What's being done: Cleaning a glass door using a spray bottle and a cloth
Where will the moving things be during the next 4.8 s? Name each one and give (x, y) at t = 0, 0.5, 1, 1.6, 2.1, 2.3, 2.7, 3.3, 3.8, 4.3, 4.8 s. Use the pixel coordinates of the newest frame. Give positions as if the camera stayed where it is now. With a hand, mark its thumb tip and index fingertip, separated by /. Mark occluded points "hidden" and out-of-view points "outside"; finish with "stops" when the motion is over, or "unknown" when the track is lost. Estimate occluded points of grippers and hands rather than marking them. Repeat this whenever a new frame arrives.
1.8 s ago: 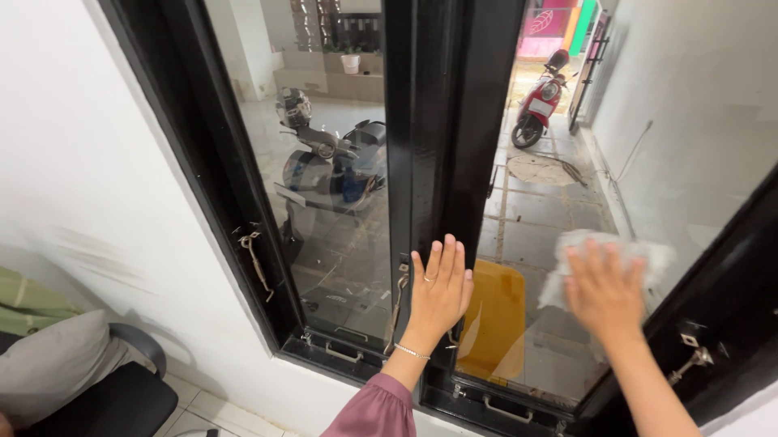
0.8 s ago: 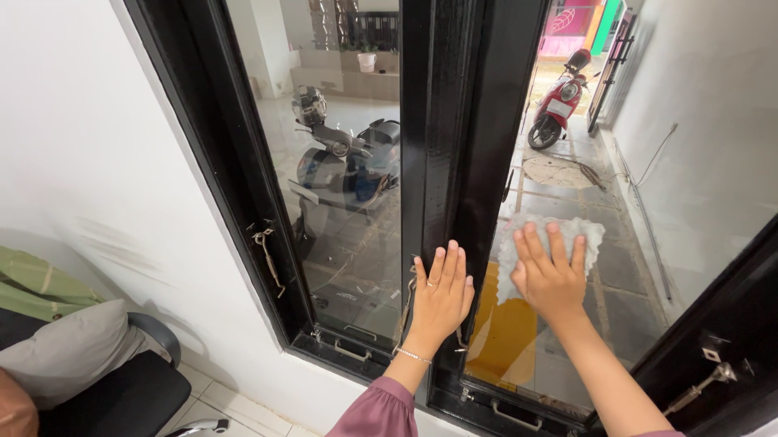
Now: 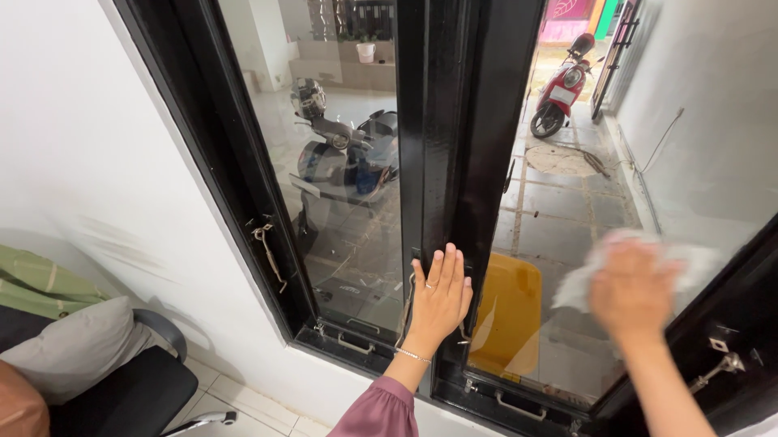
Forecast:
light grey cleaning cloth: (635, 269) (628, 305) (604, 347) (627, 329) (619, 322) (606, 307) (557, 293) (508, 325) (606, 313) (581, 306) (673, 273)
left hand: (468, 280)/(461, 252) (474, 290)/(468, 263) (470, 304)/(464, 277) (469, 312)/(463, 285) (469, 309)/(465, 283) (468, 309)/(465, 283) (466, 311)/(465, 283) (464, 313)/(462, 285) (465, 310)/(463, 280) (469, 312)/(465, 282) (489, 265)/(484, 233)
right hand: (601, 274)/(622, 241) (586, 307)/(621, 279) (571, 348)/(592, 327) (577, 327)/(615, 308) (574, 321)/(605, 298) (557, 310)/(586, 281) (522, 302)/(528, 274) (488, 338)/(476, 312) (560, 329)/(570, 290) (541, 314)/(562, 284) (622, 276)/(678, 239)

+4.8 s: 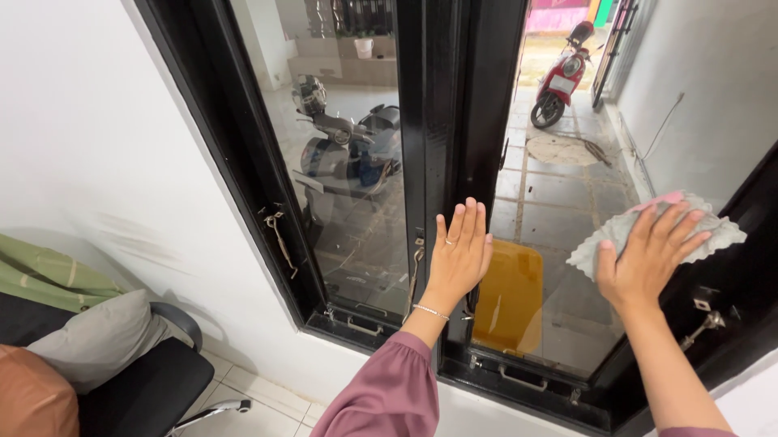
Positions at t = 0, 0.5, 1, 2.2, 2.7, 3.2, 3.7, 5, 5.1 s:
light grey cleaning cloth: (656, 234) (546, 173) (721, 115) (622, 49) outside outside (713, 0) outside outside
left hand: (488, 236)/(483, 206) (476, 196)/(470, 163) (475, 174)/(466, 142) (473, 170)/(469, 142) (528, 140)/(528, 100) stops
right hand: (610, 240)/(661, 203) (513, 185)/(508, 153) (669, 115)/(721, 63) (575, 64)/(588, 8) (697, 50)/outside (715, 32)/outside (635, 22)/outside outside outside

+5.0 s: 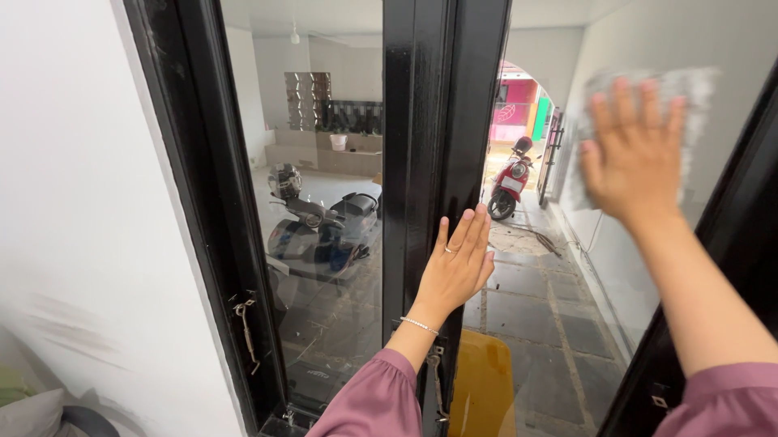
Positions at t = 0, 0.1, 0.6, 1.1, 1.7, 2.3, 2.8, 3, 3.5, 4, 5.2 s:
light grey cleaning cloth: (642, 131) (697, 121) (589, 114) (718, 77) (594, 129) (586, 88) (658, 80) (690, 76) (583, 74) (696, 153) (679, 184)
right hand: (585, 143)/(596, 91) (630, 134)/(652, 77) (538, 122)/(549, 71) (660, 94)/(689, 30) (553, 133)/(550, 92) (537, 99)/(545, 45) unknown

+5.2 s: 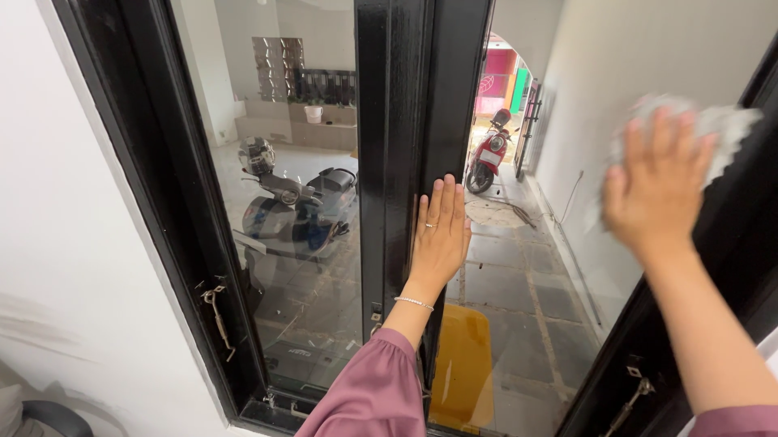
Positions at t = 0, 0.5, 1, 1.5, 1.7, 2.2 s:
light grey cleaning cloth: (671, 154) (686, 136) (732, 40) (736, 27) outside (551, 21)
left hand: (467, 219)/(460, 187) (468, 220)/(461, 187) (470, 218)/(460, 184) (491, 129)/(470, 85) (491, 126)/(470, 81) (485, 125)/(468, 81)
right hand: (605, 173)/(625, 126) (628, 152)/(664, 99) (667, 46)/outside (666, 43)/outside outside (501, 43)/outside

